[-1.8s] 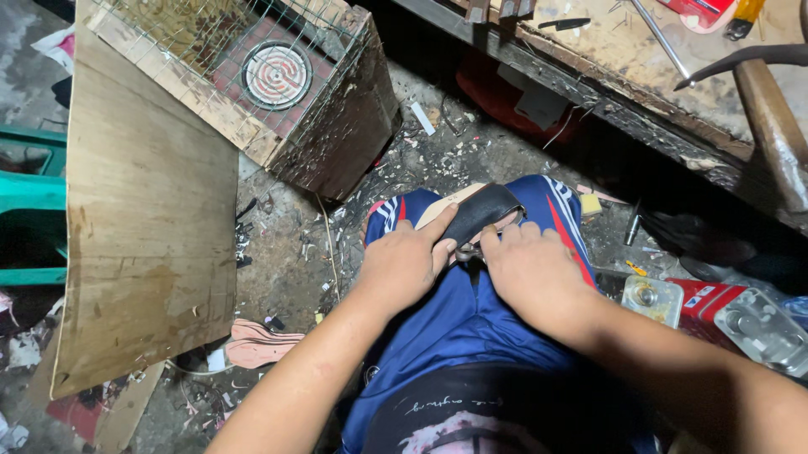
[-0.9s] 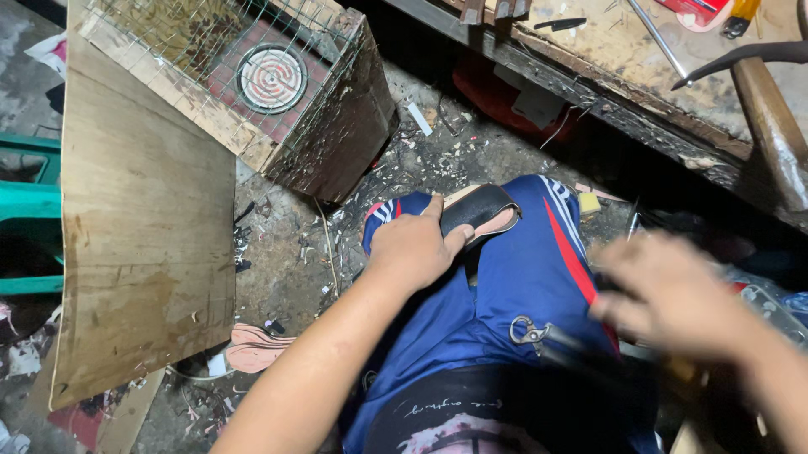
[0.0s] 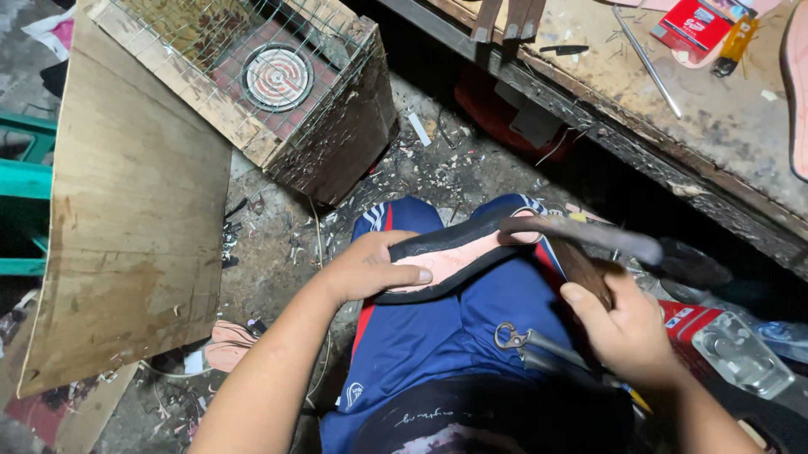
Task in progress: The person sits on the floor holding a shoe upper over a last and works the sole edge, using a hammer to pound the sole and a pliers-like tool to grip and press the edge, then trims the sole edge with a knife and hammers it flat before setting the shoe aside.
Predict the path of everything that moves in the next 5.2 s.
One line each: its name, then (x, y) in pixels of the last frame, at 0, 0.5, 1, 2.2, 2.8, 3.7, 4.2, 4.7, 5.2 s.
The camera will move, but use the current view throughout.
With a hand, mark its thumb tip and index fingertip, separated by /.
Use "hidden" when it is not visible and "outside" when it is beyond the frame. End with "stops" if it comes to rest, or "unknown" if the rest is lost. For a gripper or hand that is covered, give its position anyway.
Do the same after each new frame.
black shoe on a last: (454, 253) (453, 250) (457, 249) (450, 238) (457, 237) (455, 233) (427, 214) (498, 265) (420, 281)
wooden-handled hammer: (585, 275) (506, 282) (470, 284) (486, 258) (493, 274) (551, 257) (712, 154) (744, 155) (744, 155)
metal lasting pincers: (543, 349) (543, 349) (543, 349) (543, 349) (543, 349) (543, 349) (543, 349) (543, 349) (565, 376)
left hand: (424, 280)/(436, 254) (426, 279)/(434, 258) (423, 283)/(434, 258) (416, 292)/(399, 244) (418, 290)/(404, 246) (415, 286)/(401, 242) (408, 272)/(397, 240) (405, 290)/(464, 272) (370, 229)/(437, 231)
right hand: (568, 290)/(576, 268) (493, 302)/(505, 266) (468, 307)/(482, 277) (499, 300)/(497, 249) (492, 310)/(485, 251) (540, 284)/(549, 237) (703, 196)/(733, 151) (584, 225)/(566, 206) (507, 334)/(505, 310)

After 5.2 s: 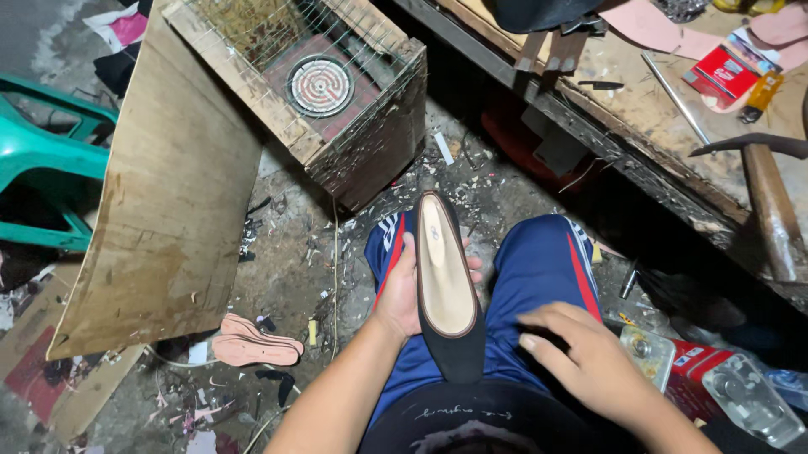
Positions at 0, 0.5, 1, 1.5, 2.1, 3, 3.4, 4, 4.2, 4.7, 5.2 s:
black shoe on a last: (447, 285) (432, 253) (462, 280) (461, 291) (472, 288) (461, 269) (461, 263) (463, 261) (454, 262) (462, 262) (459, 249)
wooden-handled hammer: (768, 195) (768, 195) (768, 195) (768, 195) (768, 195) (768, 195) (662, 220) (461, 267) (547, 235) (760, 195) (742, 192)
metal lasting pincers: (580, 386) (591, 409) (575, 397) stops
left hand: (404, 231)/(467, 239) (383, 207)/(447, 209) (422, 235)/(484, 239) (436, 260)/(477, 260) (449, 258)/(471, 241) (373, 227)/(393, 236) (382, 216)/(397, 226) (389, 218)/(399, 225) (381, 214)/(396, 227) (392, 241)/(404, 226) (389, 211)/(404, 207)
right hand: (529, 343)/(527, 321) (597, 415)/(595, 400) (526, 331)/(543, 261) (445, 248)/(444, 205) (490, 254)/(486, 219) (639, 205)/(669, 180) unknown

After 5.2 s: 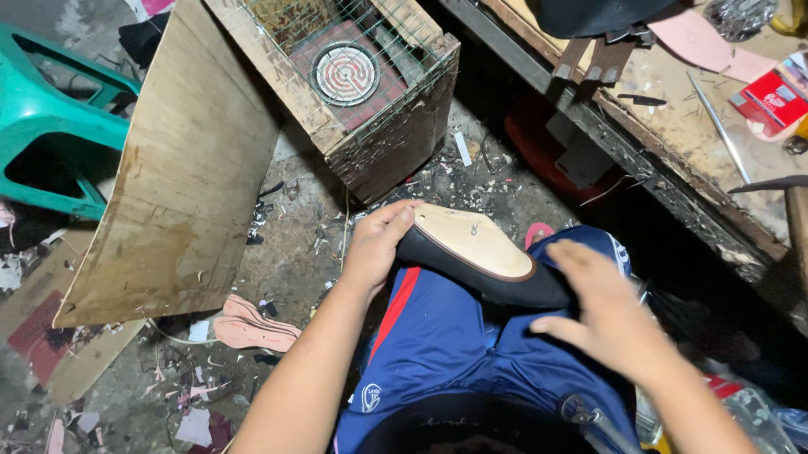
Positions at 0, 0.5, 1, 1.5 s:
black shoe on a last: (477, 256) (445, 295) (481, 301) (284, 184)
left hand: (409, 211)/(424, 208) (397, 230)/(455, 223) (461, 324)/(496, 307) (327, 221)/(277, 208)
right hand: (547, 315)/(564, 248) (485, 354)/(478, 324) (536, 250)/(523, 233) (554, 326)/(557, 305)

